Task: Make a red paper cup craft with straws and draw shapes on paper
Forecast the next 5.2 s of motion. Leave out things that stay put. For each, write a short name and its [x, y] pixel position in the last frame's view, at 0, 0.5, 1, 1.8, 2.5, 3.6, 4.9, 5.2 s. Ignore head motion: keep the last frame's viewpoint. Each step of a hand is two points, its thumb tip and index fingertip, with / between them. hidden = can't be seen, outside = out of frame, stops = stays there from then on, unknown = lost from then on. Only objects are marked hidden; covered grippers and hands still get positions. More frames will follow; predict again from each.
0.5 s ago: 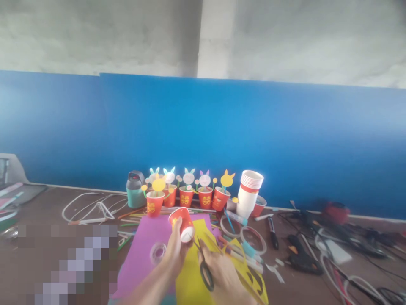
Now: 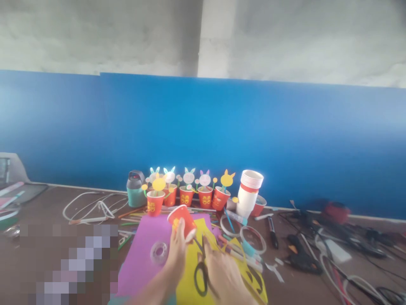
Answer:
red paper cup: [179, 221] [175, 218] [196, 231] [201, 238] [202, 241] hidden [192, 231] [194, 227]
black-handled scissors: [204, 266] [201, 274] stops
thin wooden pencil: hidden hidden [249, 244] [233, 239] [226, 250] [215, 247] [235, 233] hidden
yellow paper scrap with cut-outs: [252, 278] [252, 278] [224, 276] [224, 284] stops
right hand: [205, 256]/[201, 241] [230, 247]/[225, 249] [238, 226]/[227, 230] [212, 235]/[206, 236] [209, 238]/[209, 251] [203, 239]/[203, 252] [232, 231]/[233, 242] [228, 238]/[231, 244]

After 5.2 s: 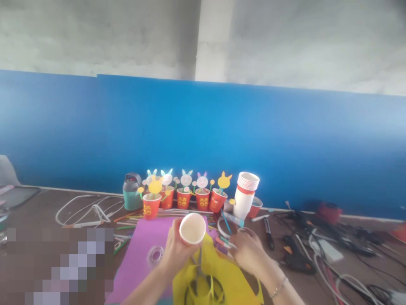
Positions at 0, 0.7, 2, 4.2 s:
red paper cup: [192, 230] [198, 244] [192, 236] [181, 270]
left hand: [197, 240]/[187, 221] [209, 261]/[204, 241] [197, 249]/[181, 219] [175, 222]/[175, 221]
right hand: [225, 240]/[228, 246] [198, 254]/[202, 222] [200, 213]/[194, 214] [202, 215]/[200, 215]

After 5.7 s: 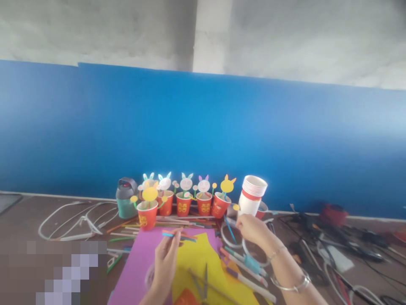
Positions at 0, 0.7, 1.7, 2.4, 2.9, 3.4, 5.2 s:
bunch of blue, red and white straws: [180, 237] [184, 244] [186, 247] [192, 243] [199, 235] [198, 238] [203, 246]
left hand: [181, 234]/[182, 230] [186, 239]/[191, 242] [188, 242]/[191, 250] [192, 232]/[194, 235] [201, 226]/[203, 231] [201, 225]/[199, 235] [208, 234]/[210, 237]
right hand: [244, 227]/[239, 232] [226, 230]/[225, 234] [197, 218]/[193, 219] [208, 246]/[199, 243] [206, 241]/[201, 249] [206, 248]/[208, 265] [209, 258]/[216, 274]

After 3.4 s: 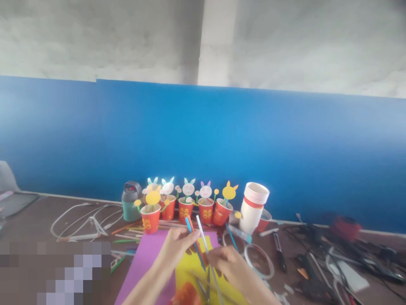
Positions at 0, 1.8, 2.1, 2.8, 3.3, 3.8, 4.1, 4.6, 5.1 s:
bunch of blue, red and white straws: [198, 243] [203, 251] [201, 250] [199, 250] [201, 252] [199, 249] [199, 249] [201, 252] [213, 270]
left hand: [201, 230]/[199, 240] [208, 238]/[210, 243] [207, 235]/[206, 243] [204, 234]/[203, 240] [208, 239]/[205, 249] [206, 236]/[204, 245] [205, 235]/[205, 243] [208, 240]/[207, 250] [224, 268]/[225, 274]
right hand: [206, 253]/[208, 271] [208, 264]/[215, 281] unknown

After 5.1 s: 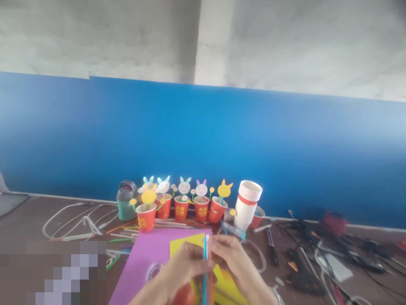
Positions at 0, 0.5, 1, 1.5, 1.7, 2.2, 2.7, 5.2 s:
right hand: [205, 239]/[207, 253] [201, 243]/[198, 236] [200, 246]/[198, 240] [200, 245]/[199, 242] [199, 247]/[198, 239] [202, 240]/[199, 248] [201, 237]/[198, 246] unknown

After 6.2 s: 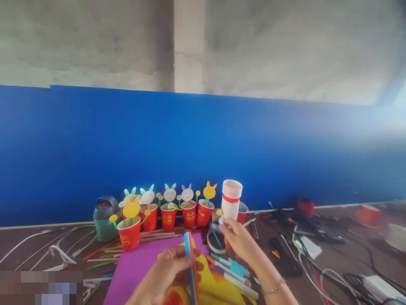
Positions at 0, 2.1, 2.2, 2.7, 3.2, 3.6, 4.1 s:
bunch of blue, red and white straws: [191, 263] [183, 252] [182, 252] [161, 237] [161, 239] [171, 247] [172, 250]
clear tape roll: [139, 294] [139, 294] [139, 294] [139, 294] [169, 242] [186, 230] [184, 236]
left hand: [198, 253]/[198, 256] [187, 237]/[188, 234] [187, 237]/[188, 234] [165, 222]/[166, 217] [165, 224]/[169, 219] [180, 232]/[183, 226] [183, 236]/[186, 234]

